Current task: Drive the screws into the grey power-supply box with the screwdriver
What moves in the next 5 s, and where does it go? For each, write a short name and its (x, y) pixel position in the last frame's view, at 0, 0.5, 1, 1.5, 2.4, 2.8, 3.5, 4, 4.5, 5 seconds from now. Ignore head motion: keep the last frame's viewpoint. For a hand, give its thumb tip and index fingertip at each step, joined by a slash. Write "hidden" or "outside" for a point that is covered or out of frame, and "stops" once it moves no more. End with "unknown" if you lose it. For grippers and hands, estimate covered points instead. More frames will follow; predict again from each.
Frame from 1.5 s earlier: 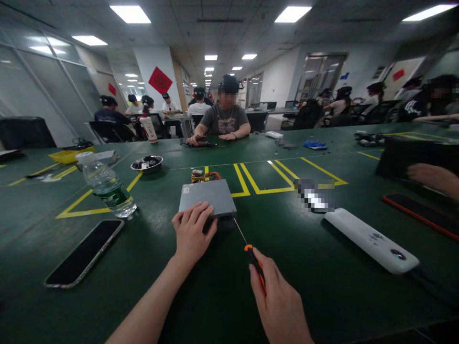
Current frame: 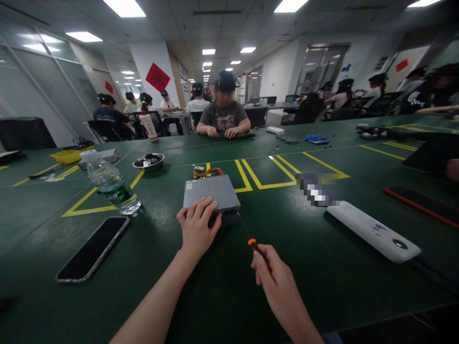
orange and black screwdriver: (255, 247) (240, 254) (239, 252) stops
right hand: (253, 251)/(250, 255) (241, 255)/(236, 260) (234, 255)/(237, 255) (237, 254)/(233, 257) (237, 252)/(231, 257) (232, 250)/(231, 259) (233, 249)/(228, 256) (233, 247)/(229, 257) (231, 251)/(232, 259) (227, 276)/(235, 251)

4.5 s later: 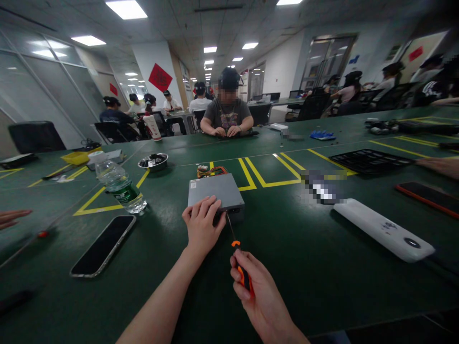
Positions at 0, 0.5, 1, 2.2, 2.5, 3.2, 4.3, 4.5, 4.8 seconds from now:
orange and black screwdriver: (237, 249) (241, 250) (259, 249) stops
right hand: (236, 249)/(237, 257) (232, 273)/(240, 248) (262, 269)/(262, 252) (265, 269)/(260, 248) (262, 263)/(260, 249) (263, 263)/(259, 250) (264, 257)/(259, 256) (263, 249)/(260, 251) (263, 249)/(256, 255)

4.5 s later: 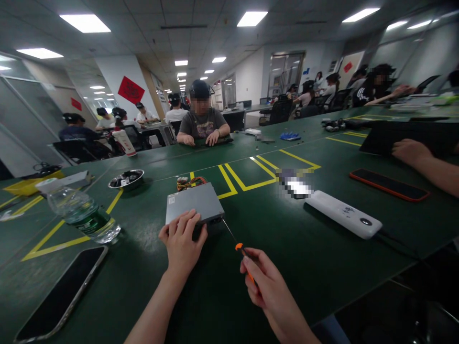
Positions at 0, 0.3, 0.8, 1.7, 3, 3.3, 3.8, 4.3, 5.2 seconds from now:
orange and black screwdriver: (242, 251) (239, 253) (239, 253) (225, 261) (215, 265) stops
left hand: (202, 226)/(201, 217) (202, 226)/(201, 217) (202, 225)/(200, 218) (202, 225)/(200, 217) (208, 231)/(216, 230) (199, 232)/(202, 213) stops
right hand: (243, 256)/(242, 257) (243, 256)/(238, 263) (241, 252)/(236, 260) (224, 259)/(226, 271) (216, 323)/(206, 293) (217, 303)/(211, 304) (224, 314)/(220, 306) (224, 318)/(220, 304) (223, 317)/(223, 293)

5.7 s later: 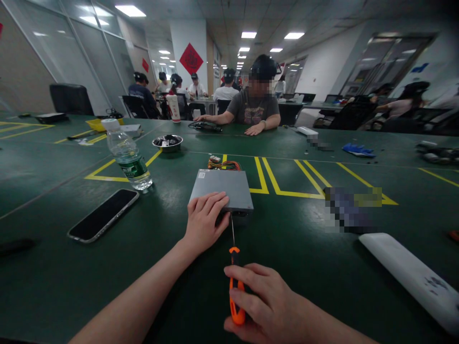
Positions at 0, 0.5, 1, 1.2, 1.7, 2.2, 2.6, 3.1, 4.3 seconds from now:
orange and black screwdriver: (235, 261) (235, 263) (237, 261) (239, 262) (262, 264) (257, 265) (260, 262) (257, 263) (255, 264)
right hand: (232, 330)/(230, 297) (243, 312)/(233, 298) (243, 323)/(231, 292) (243, 333)/(237, 292) (272, 326)/(264, 298) (267, 322)/(257, 297) (270, 315)/(260, 293) (266, 330)/(250, 296) (263, 335)/(247, 297)

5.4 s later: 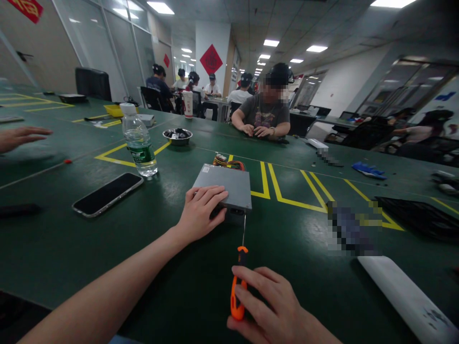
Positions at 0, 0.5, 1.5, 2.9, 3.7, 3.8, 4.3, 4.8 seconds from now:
right hand: (238, 323)/(234, 294) (235, 315)/(233, 295) (234, 312)/(237, 296) (232, 317)/(231, 288) (239, 321)/(234, 285) stops

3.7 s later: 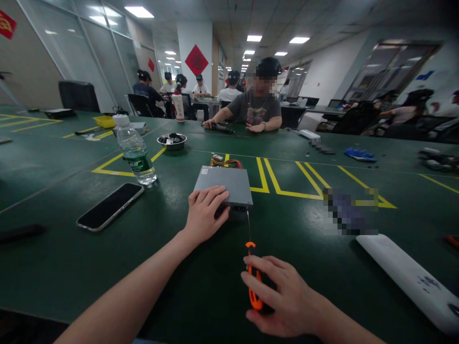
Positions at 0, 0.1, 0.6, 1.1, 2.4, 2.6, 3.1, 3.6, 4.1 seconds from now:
right hand: (253, 310)/(244, 278) (253, 309)/(241, 278) (253, 308)/(246, 278) (251, 307)/(243, 277) (251, 309)/(248, 278) (247, 309)/(245, 276) (249, 310)/(243, 275) (247, 310)/(239, 276) (255, 309)/(253, 286)

